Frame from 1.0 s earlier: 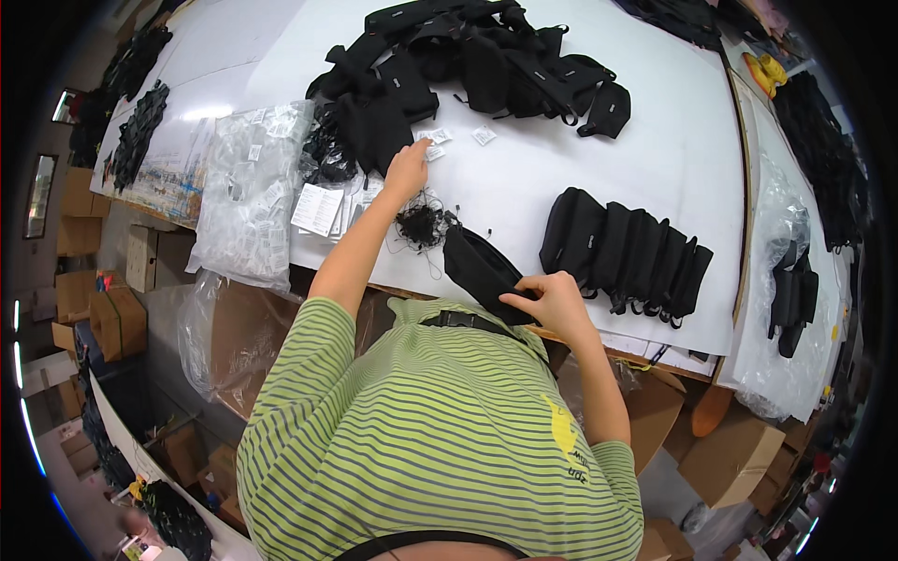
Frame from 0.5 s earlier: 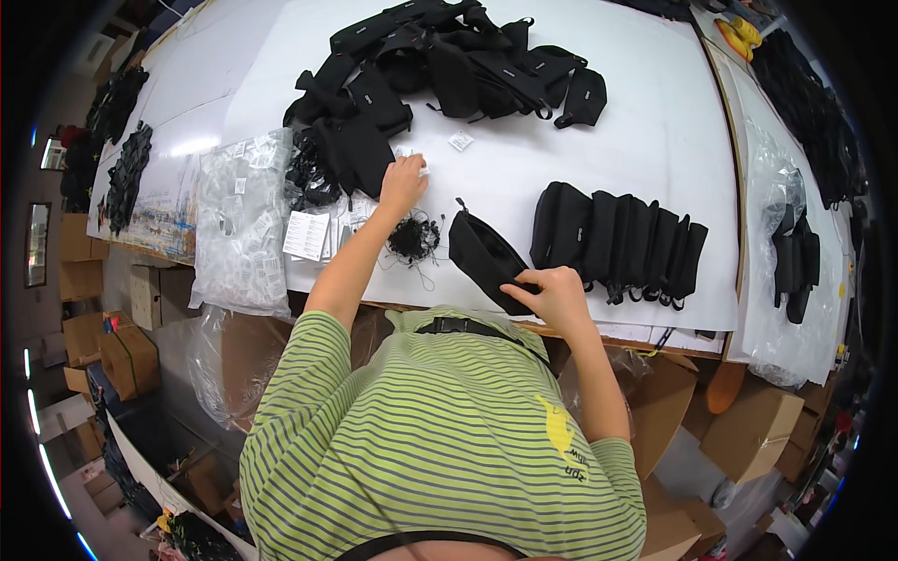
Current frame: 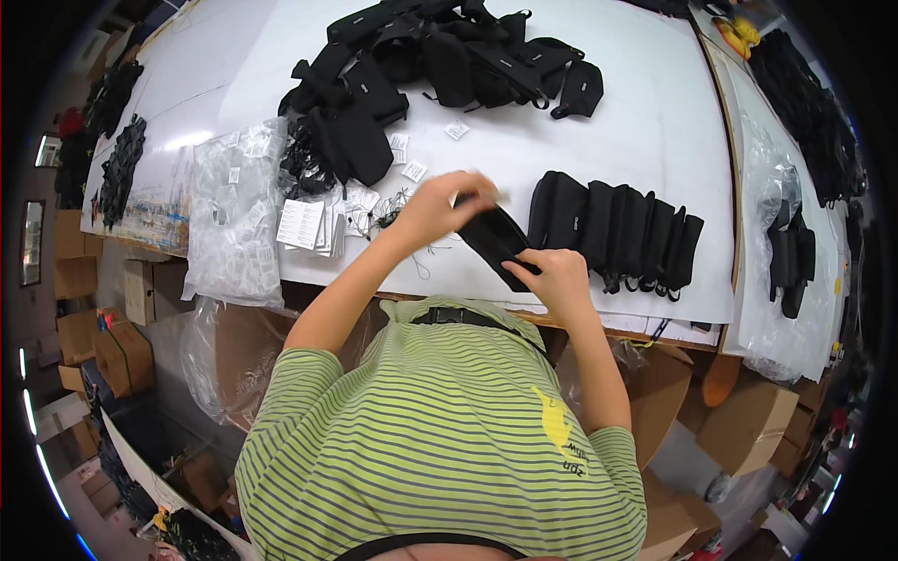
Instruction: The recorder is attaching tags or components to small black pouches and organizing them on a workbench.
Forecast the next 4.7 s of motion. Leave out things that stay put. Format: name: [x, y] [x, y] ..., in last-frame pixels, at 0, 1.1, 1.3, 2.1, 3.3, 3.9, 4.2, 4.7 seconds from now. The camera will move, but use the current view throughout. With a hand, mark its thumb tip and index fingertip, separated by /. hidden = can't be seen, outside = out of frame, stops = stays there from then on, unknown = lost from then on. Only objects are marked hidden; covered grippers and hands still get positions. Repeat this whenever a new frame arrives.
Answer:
black zip pouch: [494, 241] [487, 255] [473, 233] [493, 236] [706, 265] [689, 262] [692, 264] [684, 245]
black zip pouch: [556, 212] [556, 212] [556, 212] [556, 212] [556, 212] [571, 193] [573, 184] [576, 201]
left hand: [482, 202]/[481, 194] [483, 234]/[484, 226] [468, 206]/[470, 204] [448, 233]/[439, 198] [511, 239]/[515, 226] [557, 221]/[544, 212] [578, 238]/[553, 196] [589, 240]/[548, 193]
right hand: [508, 265]/[520, 262] [550, 195]/[554, 186] [515, 231]/[521, 224] [524, 270]/[515, 231] [703, 290]/[694, 282] [682, 256]/[695, 252] [686, 264]/[689, 262] [655, 260]/[680, 251]

